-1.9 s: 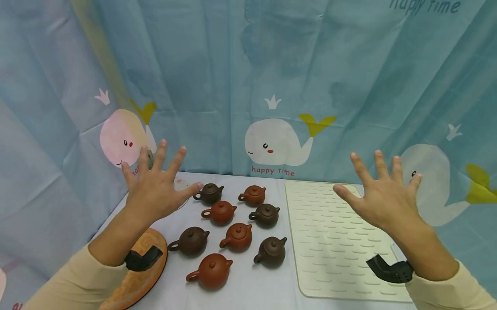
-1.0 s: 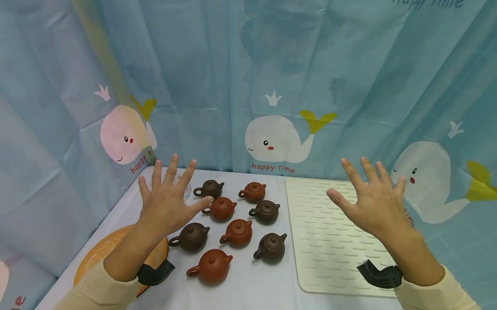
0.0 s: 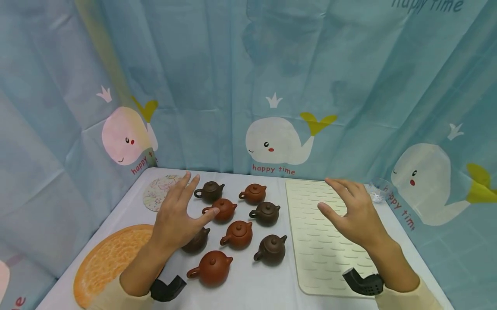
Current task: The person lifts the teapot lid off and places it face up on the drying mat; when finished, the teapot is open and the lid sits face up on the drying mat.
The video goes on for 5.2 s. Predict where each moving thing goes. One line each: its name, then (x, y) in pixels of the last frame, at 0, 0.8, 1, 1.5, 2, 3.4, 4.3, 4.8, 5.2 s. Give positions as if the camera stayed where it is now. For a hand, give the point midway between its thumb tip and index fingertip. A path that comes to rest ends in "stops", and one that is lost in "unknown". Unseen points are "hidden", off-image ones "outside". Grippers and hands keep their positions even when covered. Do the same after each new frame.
left hand: (201, 194) (210, 207) (216, 212) (230, 222) (246, 232) (260, 247) (260, 251) stops
right hand: (320, 195) (305, 209) (302, 212) (297, 216) (291, 217) (273, 232) (266, 243) (267, 242) (270, 235)

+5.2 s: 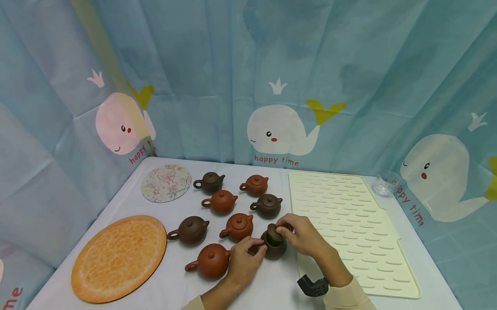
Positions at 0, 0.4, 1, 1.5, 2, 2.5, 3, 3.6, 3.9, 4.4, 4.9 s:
dark brown teapot lid: (275, 232) (281, 224) (299, 213) (303, 213) (312, 211) (330, 209) (355, 213) (378, 222) (383, 229) (392, 247) (390, 258)
right hand: (271, 231) (281, 223) (299, 208) (303, 209) (307, 210) (324, 209) (352, 212) (374, 223) (380, 229) (387, 246) (384, 257)

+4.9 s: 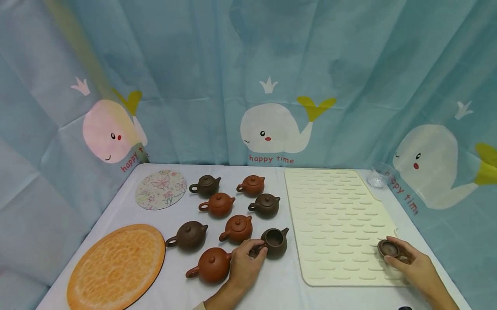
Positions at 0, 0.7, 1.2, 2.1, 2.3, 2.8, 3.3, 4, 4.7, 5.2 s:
left hand: (262, 248) (262, 248) (261, 248) (258, 242) (253, 237) (231, 235) (209, 229) (211, 221) (211, 227) (219, 232)
right hand: (383, 249) (378, 253) (383, 251) (385, 230) (378, 225) (357, 216) (337, 215) (306, 210) (274, 217) (252, 218)

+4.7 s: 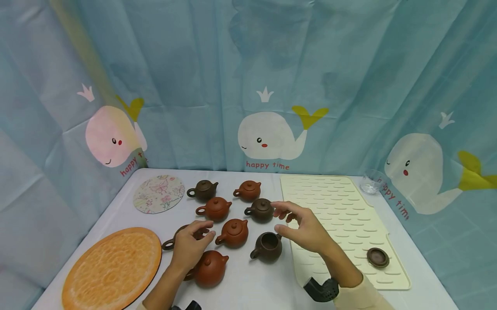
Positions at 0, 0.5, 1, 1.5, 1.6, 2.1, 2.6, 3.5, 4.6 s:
small red clay teapot lid: (235, 226) (235, 226) (235, 226) (235, 226) (235, 226) (233, 228) (234, 227) (238, 215) (259, 207)
left hand: (208, 229) (215, 234) (219, 237) stops
right hand: (268, 218) (248, 220) (237, 219) (225, 224) (224, 226) (224, 230) (226, 229) (233, 213) (249, 201)

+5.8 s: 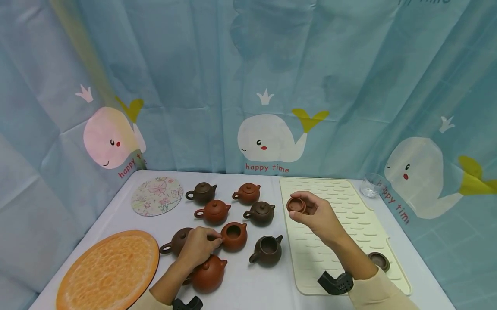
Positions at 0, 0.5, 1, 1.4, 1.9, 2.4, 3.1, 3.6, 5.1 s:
small red clay teapot lid: (296, 205) (321, 205) (346, 205) (359, 212) (363, 227) (363, 233) (363, 234) (363, 234) hidden
left hand: (217, 243) (217, 242) (217, 242) (217, 242) (216, 242) (216, 242) (215, 242) (214, 242) (184, 260)
right hand: (286, 207) (313, 207) (341, 206) (354, 213) (358, 227) (357, 234) (358, 234) (364, 232) (342, 213)

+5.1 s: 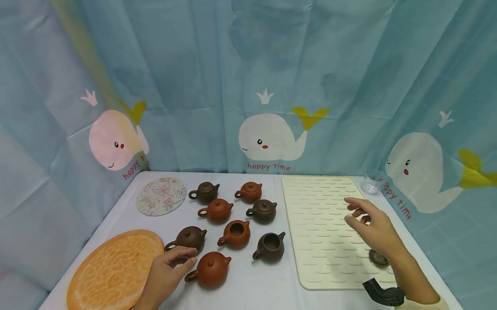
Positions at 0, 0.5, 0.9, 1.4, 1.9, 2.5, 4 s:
larger red clay teapot lid: (211, 263) (211, 263) (211, 263) (211, 263) (211, 263) (210, 264) (236, 223)
left hand: (189, 257) (191, 267) (191, 271) stops
right hand: (342, 209) (306, 216) (272, 225) (232, 242) (208, 259) (201, 270) (236, 219)

